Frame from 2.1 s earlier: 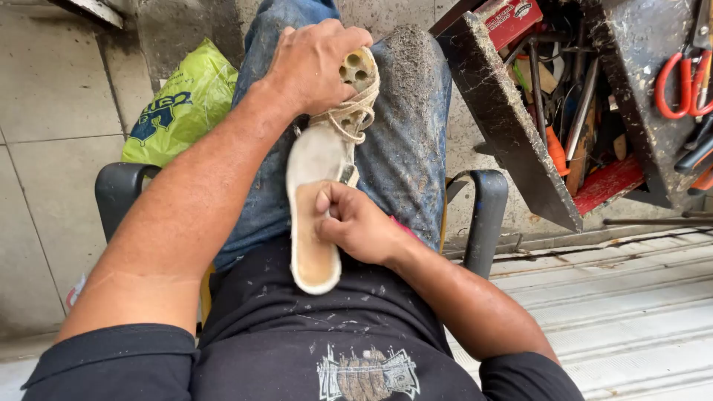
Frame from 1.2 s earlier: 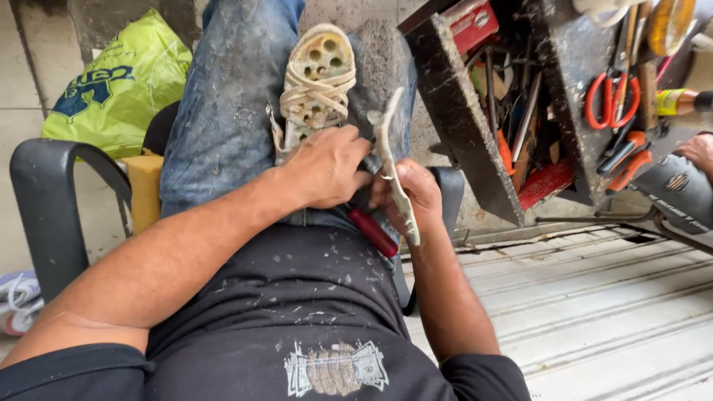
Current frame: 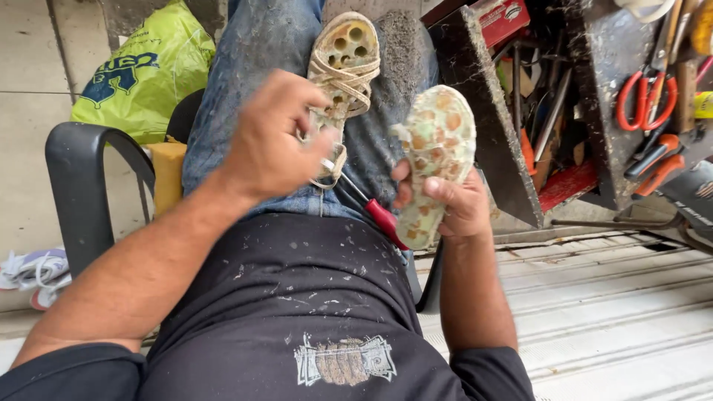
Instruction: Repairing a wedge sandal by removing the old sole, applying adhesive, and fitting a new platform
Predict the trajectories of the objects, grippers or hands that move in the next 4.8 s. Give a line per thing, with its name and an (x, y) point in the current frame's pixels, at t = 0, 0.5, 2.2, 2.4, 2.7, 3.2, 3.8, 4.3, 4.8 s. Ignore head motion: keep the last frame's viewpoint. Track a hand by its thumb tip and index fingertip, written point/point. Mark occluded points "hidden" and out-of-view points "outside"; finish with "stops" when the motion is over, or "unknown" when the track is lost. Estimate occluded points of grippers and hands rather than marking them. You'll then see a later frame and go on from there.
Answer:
beige strappy wedge sandal: (338, 95) (338, 95) (324, 82) (329, 68) (338, 42) (312, 63) (305, 98) (354, 86) (369, 61)
white and tan insole: (435, 165) (421, 157) (417, 159) (440, 146) (399, 161) (464, 147) (617, 103) (652, 77) (649, 102)
left hand: (330, 123)/(323, 110) (406, 194)/(384, 199) (338, 9)/(328, 23) unknown
right hand: (424, 186)/(415, 143) (434, 142)/(419, 135) (406, 197)/(426, 168) (412, 182)/(445, 155) (384, 195)/(407, 167) (452, 182)/(482, 160) (614, 152)/(625, 137) (625, 120)/(672, 94) (406, 118)/(440, 69)

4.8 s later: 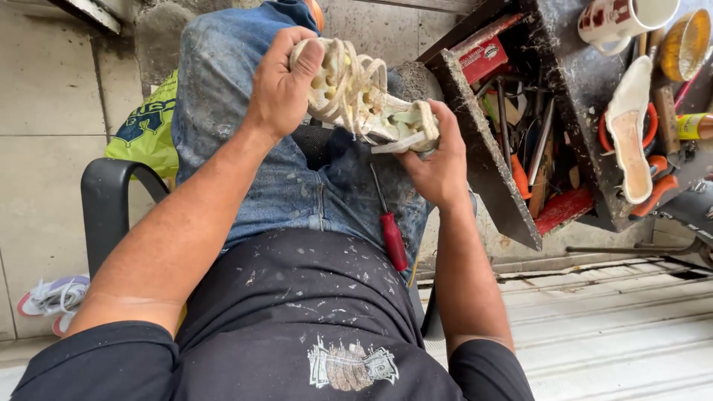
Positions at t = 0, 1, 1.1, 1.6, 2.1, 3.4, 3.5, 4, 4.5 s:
beige strappy wedge sandal: (362, 100) (341, 128) (340, 130) (341, 127) (339, 126) (313, 134) (318, 141) (328, 191) (348, 181)
white and tan insole: (629, 128) (629, 128) (629, 128) (629, 128) (629, 128) (629, 128) (629, 128) (637, 111) (664, 106)
left hand: (318, 50)/(319, 47) (317, 115)/(316, 85) (313, 119)/(316, 89) (314, 119)/(311, 90) (309, 110)/(300, 84) (283, 112)/(280, 79) (290, 118)/(289, 85) (291, 170)/(296, 146) (320, 176)/(286, 163)
right hand: (398, 147)/(425, 104) (377, 184)/(397, 162) (377, 183)/(396, 163) (378, 181)/(392, 163) (407, 203)/(429, 174) (498, 178)/(507, 171) (559, 163)/(574, 157) (627, 151)/(628, 144) (634, 65)/(643, 63)

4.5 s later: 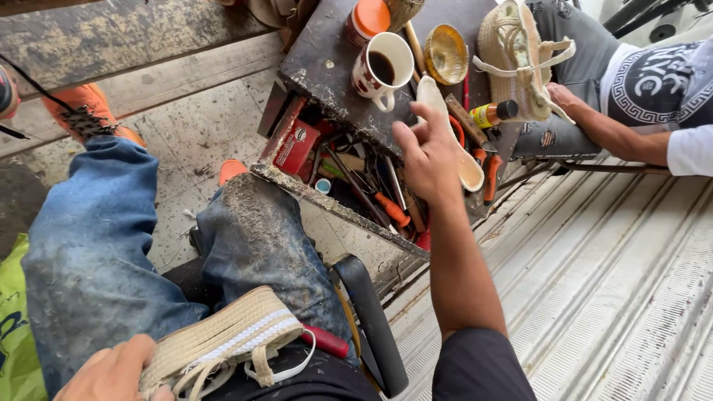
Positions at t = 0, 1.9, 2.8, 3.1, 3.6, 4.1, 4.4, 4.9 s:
beige strappy wedge sandal: (221, 345) (195, 349) (211, 345) (213, 343) (218, 342) (215, 343) stops
white and tan insole: (448, 131) (448, 131) (448, 131) (448, 131) (440, 127) (482, 70) (494, 78) (494, 78)
white mug with red pattern: (382, 69) hidden (349, 47) stops
thin wooden-handled brush: hidden hidden (436, 93) (436, 93) (436, 93) (436, 93) (436, 93) (434, 107)
left hand: (182, 373)/(140, 378) (138, 382)/(107, 398) (144, 391)/(131, 371) (148, 380)/(128, 378) (168, 369)/(132, 377) (163, 378)/(125, 380) (155, 374)/(126, 378) (145, 386)/(126, 380)

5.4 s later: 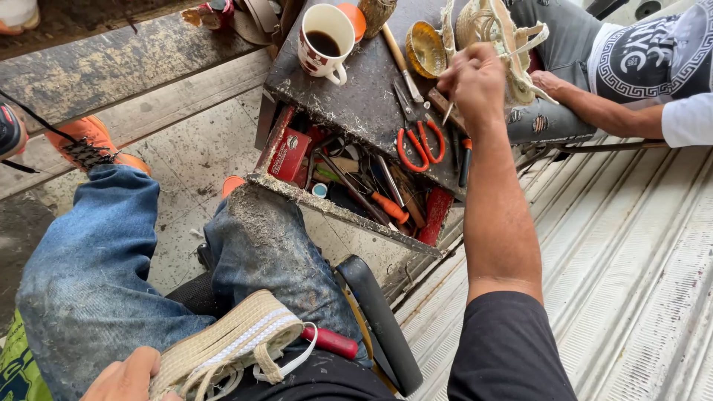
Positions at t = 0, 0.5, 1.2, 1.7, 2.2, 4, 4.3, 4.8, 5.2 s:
beige strappy wedge sandal: (226, 348) (256, 343) (256, 343) (256, 343) (256, 343) (245, 260) (239, 245) (227, 249) (221, 250)
thin wooden-handled brush: (459, 89) (416, 169) (357, 278) (429, 300) (460, 251) outside outside outside outside
crusty glue jar: (377, 14) (371, 12) (334, 255) (349, 272) (350, 253) (377, 128) stops
small round metal jar lid: hidden hidden (342, 249) (393, 256) (401, 240) (442, 143) stops
left hand: (185, 381)/(149, 386) (157, 393)/(152, 360) (352, 290)/(349, 240) (356, 291)/(369, 283) (369, 266)/(386, 258) unknown
right hand: (459, 59)/(460, 61) outside (333, 271)/(330, 243) (402, 283)/(372, 269) (401, 251)/(389, 228) (282, 320)/(261, 262) (283, 293)/(269, 269) (283, 278)/(251, 286) (278, 263)/(232, 276)

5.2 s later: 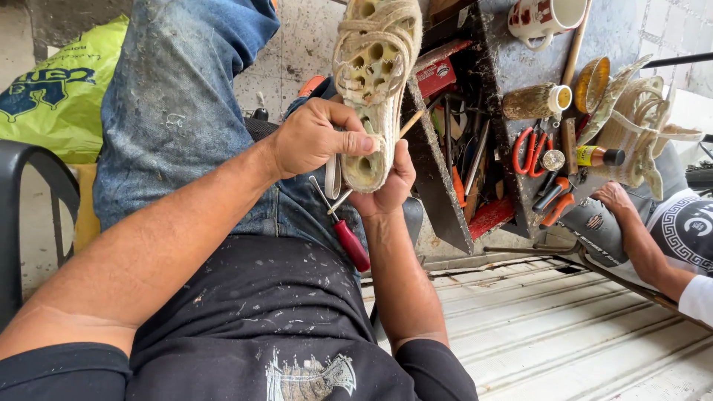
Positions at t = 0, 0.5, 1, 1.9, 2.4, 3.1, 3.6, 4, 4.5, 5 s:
beige strappy wedge sandal: (375, 89) (351, 75) (341, 84) (337, 83) (348, 90) (354, 97) (361, 103) stops
thin wooden-handled brush: (384, 154) (495, 179) (670, 134) (636, 131) (565, 185) (450, 187) (451, 204) (444, 202) (444, 206) (448, 196)
left hand: (381, 151)/(371, 151) (369, 131)/(351, 135) (363, 140)/(351, 136) (358, 137)/(347, 132) (366, 137)/(359, 131) (372, 139)/(363, 135) (373, 148)/(361, 142) (372, 148)/(361, 141) stops
right hand: (410, 135)/(369, 116) (490, 162)/(462, 164) (639, 129)/(644, 117) (631, 129)/(649, 128) (580, 180)/(572, 173) (410, 163)/(421, 170) (394, 160)/(399, 171) (390, 155)/(399, 169) (391, 158)/(395, 171) (389, 156)/(401, 166)

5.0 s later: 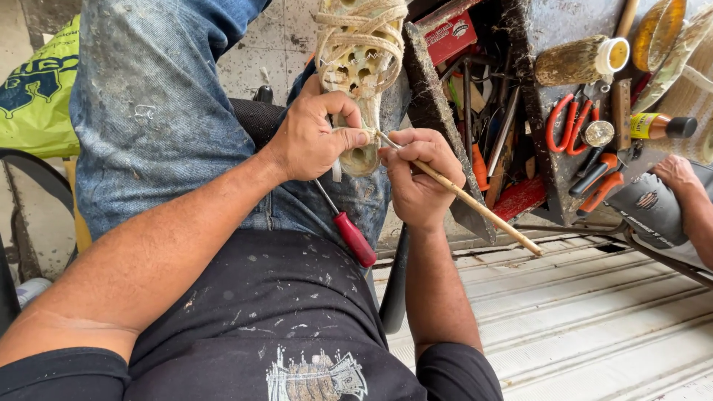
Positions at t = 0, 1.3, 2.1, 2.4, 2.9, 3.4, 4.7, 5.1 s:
beige strappy wedge sandal: (359, 76) (359, 73) (348, 78) (361, 108) (379, 109) (360, 97) (322, 174) (312, 177)
thin wooden-handled brush: (457, 192) (464, 194) (468, 137) (431, 119) (410, 138) (432, 134) (428, 119) (414, 117)
left hand: (370, 139)/(355, 131) (370, 138)/(354, 131) (364, 139)/(353, 132) (364, 168)/(354, 156) (353, 171)/(340, 158) (348, 156)/(334, 151) (323, 221)/(301, 110) (286, 136)/(288, 124)
right hand: (387, 145)/(400, 157) (390, 150)/(396, 163) (404, 144)/(399, 142) (375, 166)/(372, 141) (347, 168)/(377, 143) (374, 167)/(374, 137) (369, 153)/(363, 124) (354, 152)/(354, 117)

